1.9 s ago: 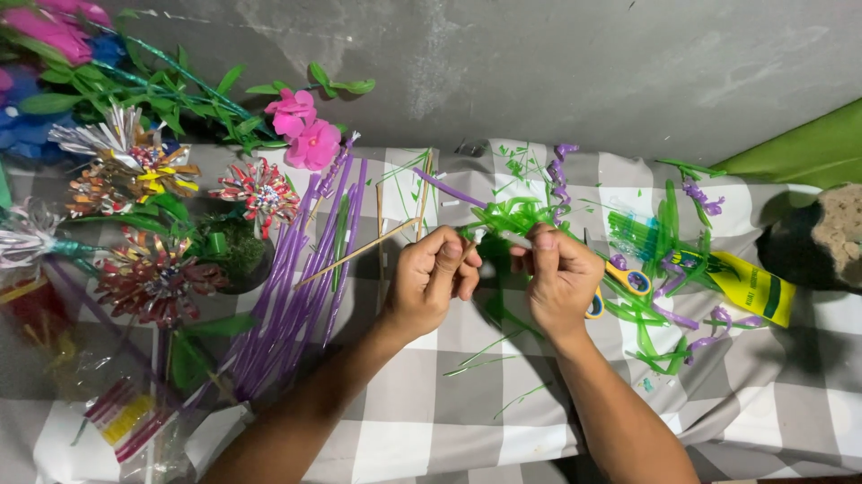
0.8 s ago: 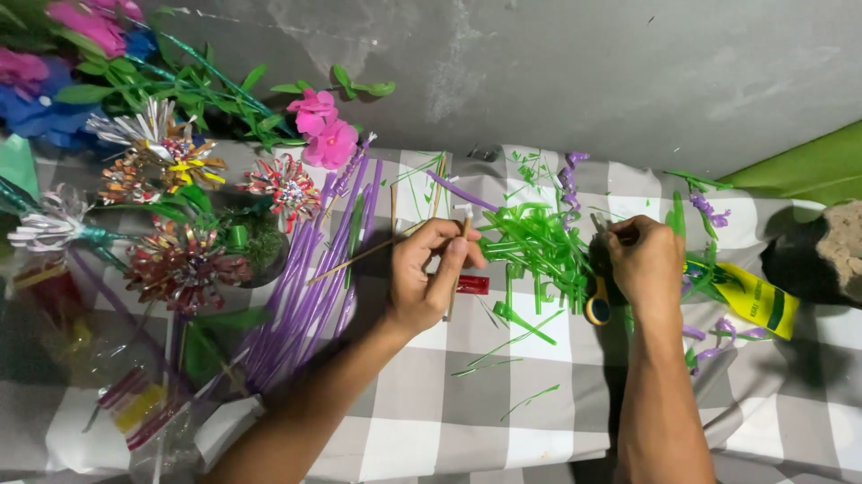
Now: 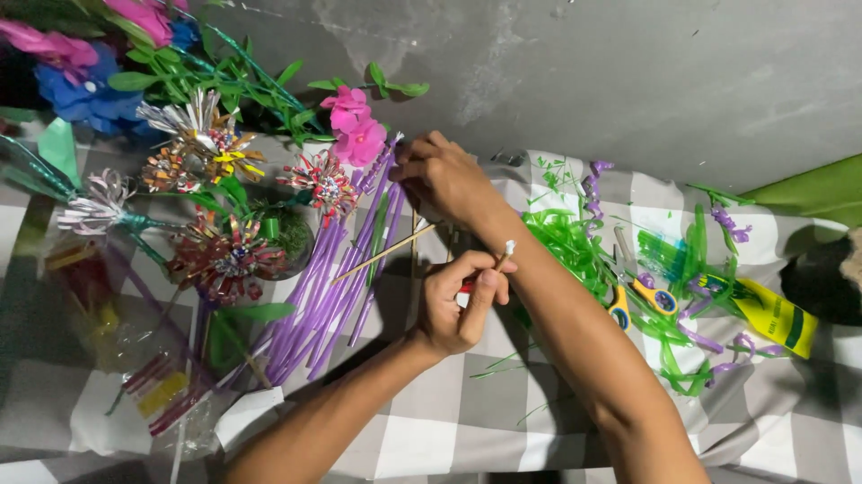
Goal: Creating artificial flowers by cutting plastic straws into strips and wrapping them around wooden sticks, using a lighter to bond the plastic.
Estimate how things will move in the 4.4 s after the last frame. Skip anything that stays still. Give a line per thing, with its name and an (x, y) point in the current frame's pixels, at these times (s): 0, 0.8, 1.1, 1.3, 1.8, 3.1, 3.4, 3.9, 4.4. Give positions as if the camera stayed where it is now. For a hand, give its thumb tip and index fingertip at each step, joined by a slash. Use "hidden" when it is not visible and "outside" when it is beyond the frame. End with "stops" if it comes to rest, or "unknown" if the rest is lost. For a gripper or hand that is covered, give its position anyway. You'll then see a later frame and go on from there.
wooden stick with white tip: (490, 276) (476, 265) (473, 256) (495, 243) (533, 186) (537, 222) stops
purple plastic straw: (381, 192) (418, 216) (513, 205) (530, 203) (605, 225) (582, 190) (582, 189) (582, 194) (592, 211)
left hand: (493, 269)/(512, 274) (477, 259)/(498, 260) (473, 254)/(495, 255) (493, 242)/(518, 242) (537, 161)/(566, 160) (551, 197)/(558, 193) (551, 199)/(558, 196) (549, 202)/(557, 203) (540, 199)/(532, 222)
right hand: (405, 185)/(395, 181) (483, 191)/(480, 190) (593, 200)/(598, 188) (637, 199)/(619, 188) (602, 169)/(572, 153) (584, 189)/(580, 189) (584, 187)/(578, 191) (580, 189)/(576, 194) (565, 199)/(560, 203)

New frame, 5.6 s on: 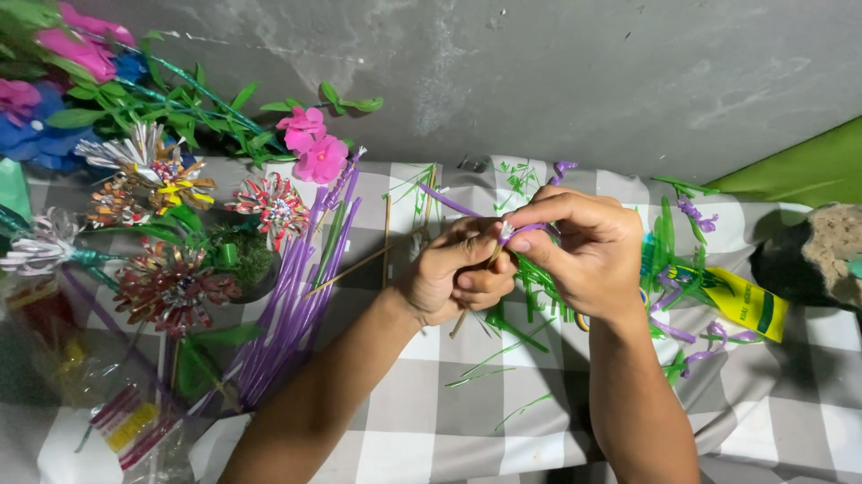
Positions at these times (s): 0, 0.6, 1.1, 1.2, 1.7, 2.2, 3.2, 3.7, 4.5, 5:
wooden stick with white tip: (485, 269) (482, 279) (496, 265) (507, 255) (502, 230) (500, 228) (496, 233) (491, 233) (490, 239) (487, 228)
purple plastic straw: (525, 230) (509, 247) (545, 230) (553, 228) (556, 215) (553, 213) (542, 214) (541, 213) (530, 217) (525, 214)
left hand: (494, 231)/(502, 265) (499, 243)/(500, 284) (506, 225)/(526, 245) (515, 236)/(525, 234) (523, 226)/(520, 212) (516, 218)/(516, 206) (505, 218)/(514, 218) (503, 217)/(511, 220) (498, 216)/(510, 230) (494, 212)/(494, 214)
right hand: (507, 232)/(507, 221) (509, 250)/(508, 239) (526, 238)/(530, 234) (531, 233)/(537, 231) (535, 210)/(541, 209) (529, 207)/(534, 205) (523, 212)/(530, 216) (522, 208)/(523, 210) (509, 222)/(510, 216) (513, 214)/(515, 217)

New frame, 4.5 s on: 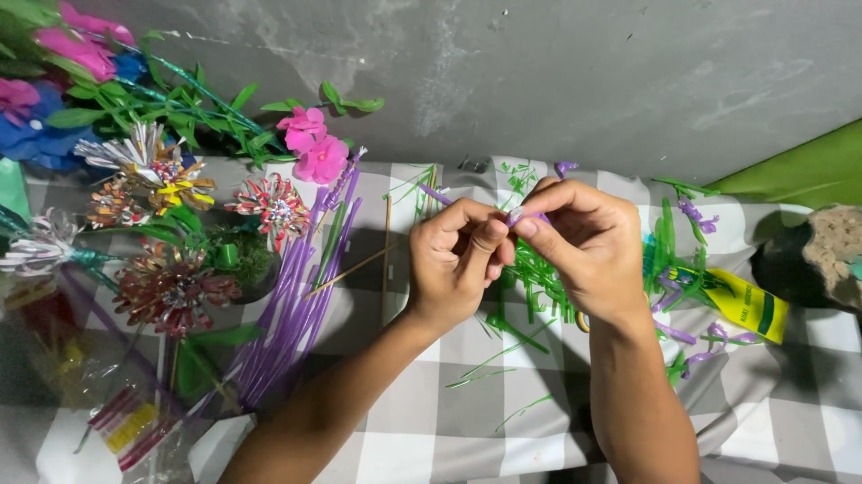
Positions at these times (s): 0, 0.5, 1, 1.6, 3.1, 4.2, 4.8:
wooden stick with white tip: (490, 239) (488, 229) (491, 229) (497, 230) (513, 219) (518, 217) (520, 215)
purple plastic straw: (531, 218) (525, 215) (531, 210) (542, 203) (540, 192) stops
left hand: (499, 217)/(511, 230) (494, 213)/(495, 215) (500, 222)/(501, 220) (522, 229)/(502, 214) (519, 220)/(516, 223) (512, 218)/(526, 227) (518, 220)/(525, 232)
right hand: (509, 223)/(511, 217) (514, 215)/(516, 218) (520, 205)/(522, 206) (534, 204)/(533, 198) (532, 196)/(535, 200) stops

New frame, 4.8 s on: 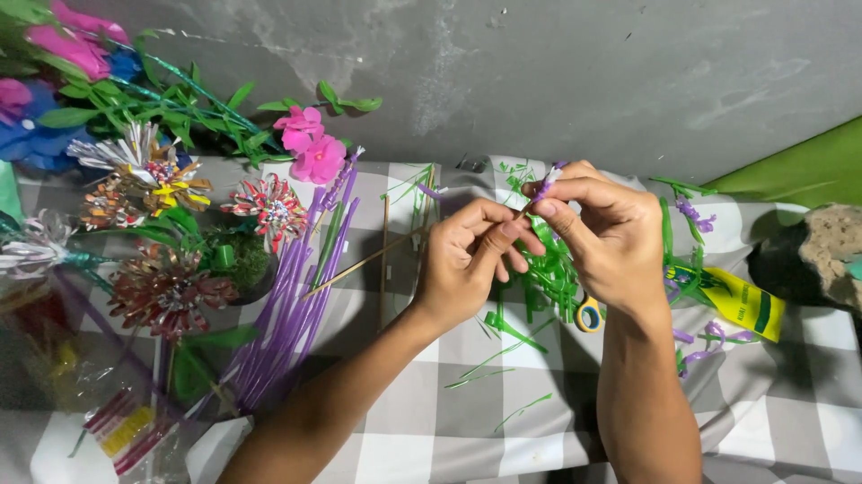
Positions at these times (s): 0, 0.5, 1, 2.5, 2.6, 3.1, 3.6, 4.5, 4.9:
left hand: (517, 220)/(523, 232) (512, 218)/(513, 226) (533, 228)/(509, 205) (518, 219)/(522, 231) (513, 218)/(520, 231) (513, 220)/(534, 239) (517, 223)/(527, 238) (517, 218)/(534, 230) (514, 218)/(524, 238)

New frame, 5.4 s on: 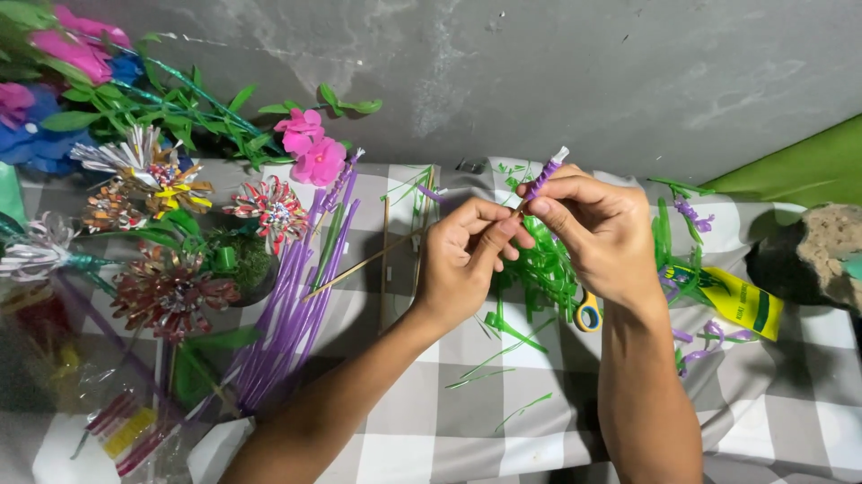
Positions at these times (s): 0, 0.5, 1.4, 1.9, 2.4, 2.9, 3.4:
wooden stick with white tip: (517, 212) (524, 217) (523, 238) (525, 224) (532, 234) (534, 220) (531, 236)
purple plastic straw: (541, 180) (550, 181) (550, 190) (554, 194) (559, 199) (566, 182) (560, 192)
left hand: (509, 217)/(515, 227) (513, 220)/(531, 240) (512, 229)/(529, 258) (524, 228)/(531, 248) (524, 237)/(547, 262) (531, 232)/(535, 233) (523, 240)/(533, 265)
right hand: (531, 202)/(528, 202) (537, 201)/(538, 208) (538, 211)/(538, 219) (545, 213)/(546, 214) (547, 221)/(547, 225) (551, 204)/(552, 207) (547, 215)/(550, 217)

